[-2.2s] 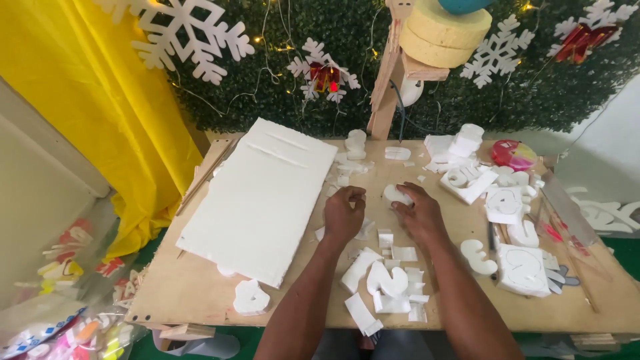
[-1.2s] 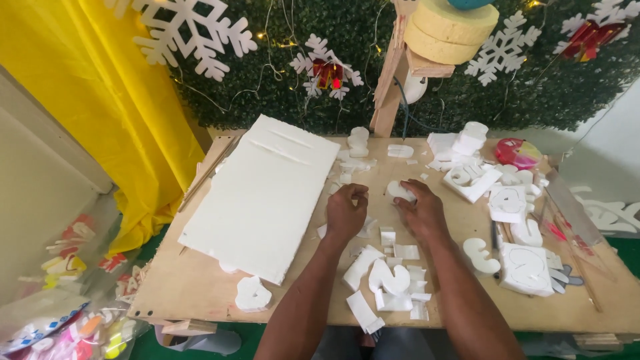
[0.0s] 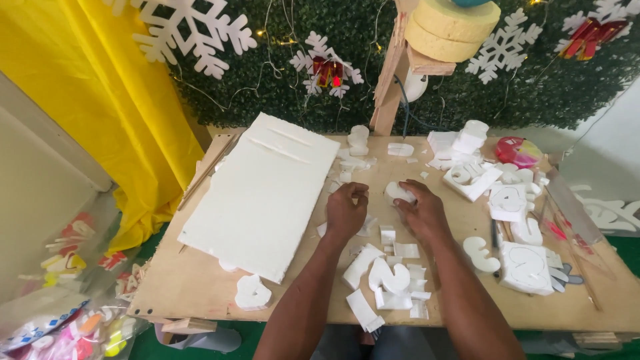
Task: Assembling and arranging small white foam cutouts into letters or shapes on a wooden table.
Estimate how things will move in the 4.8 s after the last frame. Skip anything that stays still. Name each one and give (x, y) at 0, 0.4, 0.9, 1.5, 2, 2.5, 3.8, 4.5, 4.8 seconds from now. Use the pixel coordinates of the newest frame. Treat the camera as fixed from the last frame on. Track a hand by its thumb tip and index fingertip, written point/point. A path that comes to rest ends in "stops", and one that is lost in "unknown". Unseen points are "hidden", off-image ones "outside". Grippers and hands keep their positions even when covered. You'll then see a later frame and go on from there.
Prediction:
small rounded white foam letter: (399, 192) (399, 191) (401, 190) (401, 193) (401, 195) (403, 188) (393, 196) (412, 189) (416, 188)
left hand: (361, 197)/(367, 190) (362, 197)/(366, 190) (363, 196)/(367, 190) (363, 197)/(367, 190) (362, 197)/(367, 189) (362, 196)/(367, 189) (380, 190)/(380, 190) (394, 200)/(397, 182) (400, 205)/(402, 189)
right hand: (398, 200)/(401, 184) (398, 199)/(402, 184) (398, 196)/(404, 182) (399, 202)/(402, 185) (399, 202)/(401, 187) (398, 195)/(406, 181) (391, 216)/(405, 184) (402, 203)/(427, 178) (407, 200)/(433, 179)

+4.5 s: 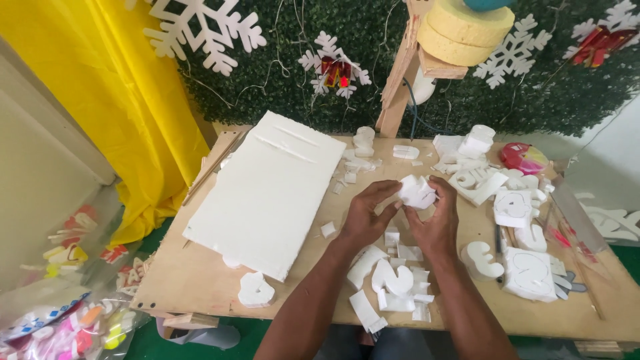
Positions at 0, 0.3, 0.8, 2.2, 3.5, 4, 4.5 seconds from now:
small rounded white foam letter: (417, 192) (421, 191) (414, 193) (410, 193) (400, 198) stops
left hand: (399, 203)/(402, 184) (405, 208)/(407, 192) (402, 207)/(403, 185) (395, 199)/(393, 189) (391, 196)/(392, 180) (395, 198)/(386, 180) (394, 199)/(388, 186)
right hand: (407, 205)/(433, 181) (412, 203)/(439, 182) (402, 208)/(432, 188) (400, 211)/(426, 182) (394, 215)/(414, 185) stops

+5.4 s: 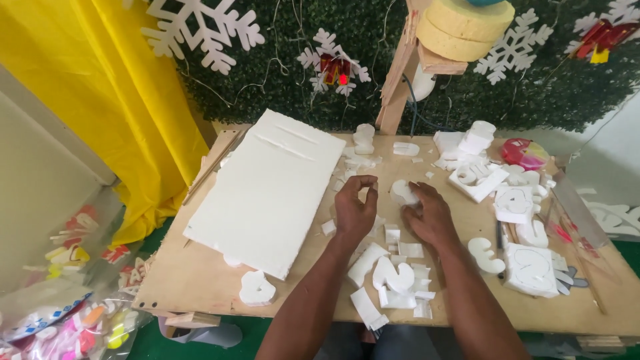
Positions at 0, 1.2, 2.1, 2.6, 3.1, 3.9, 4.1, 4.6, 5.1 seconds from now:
left hand: (372, 187)/(375, 180) (372, 188)/(376, 183) (372, 189)/(376, 183) (373, 189)/(377, 183) (373, 187)/(376, 181) (400, 201)/(393, 188) (397, 200)/(393, 190) (397, 199)/(397, 187) (396, 197)/(392, 191)
right hand: (406, 209)/(409, 185) (405, 211)/(407, 189) (407, 211)/(411, 189) (404, 212)/(407, 190) (411, 215)/(417, 185) (407, 214)/(425, 181) (410, 212)/(424, 185) (416, 209)/(422, 191) (417, 209)/(421, 185)

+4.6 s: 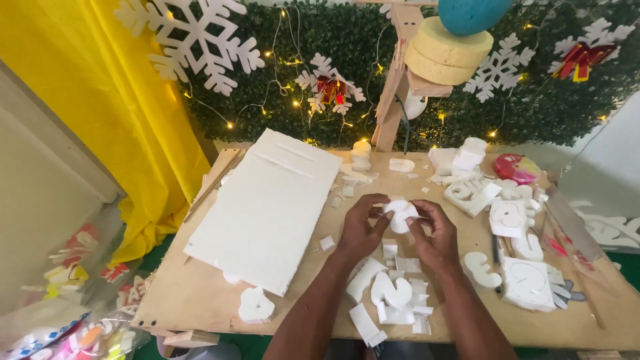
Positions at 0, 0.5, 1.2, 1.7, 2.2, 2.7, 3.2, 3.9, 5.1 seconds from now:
right hand: (409, 222)/(414, 204) (409, 222)/(413, 199) (415, 219)/(424, 197) (412, 218)/(419, 199) (413, 219)/(416, 207) (414, 219)/(422, 206) (415, 216)/(420, 203) (415, 218)/(419, 205) (397, 227)/(414, 200)

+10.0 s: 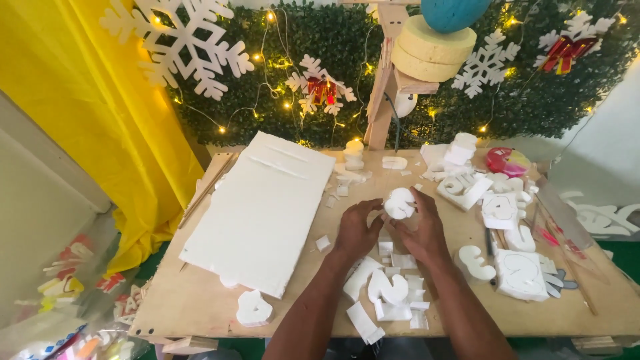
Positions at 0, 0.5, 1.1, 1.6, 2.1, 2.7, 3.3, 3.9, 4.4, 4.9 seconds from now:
small rounded white foam letter: (400, 204) (391, 202) (390, 208) (390, 206) (391, 202) (391, 213) (387, 208) (395, 212) stops
left hand: (382, 216)/(382, 203) (372, 206)/(373, 197) (374, 204)/(374, 199) (378, 206)/(374, 196) (376, 206)/(373, 194) (389, 214)/(383, 198) (384, 210)/(371, 206) (359, 199)/(362, 198) stops
right hand: (394, 222)/(414, 189) (392, 219)/(408, 194) (402, 213)/(406, 197) (401, 215)/(400, 196) (402, 214)/(411, 198) (403, 216)/(404, 202) (383, 233)/(399, 194) (392, 232)/(405, 200) (389, 229)/(400, 202) (391, 226)/(400, 201)

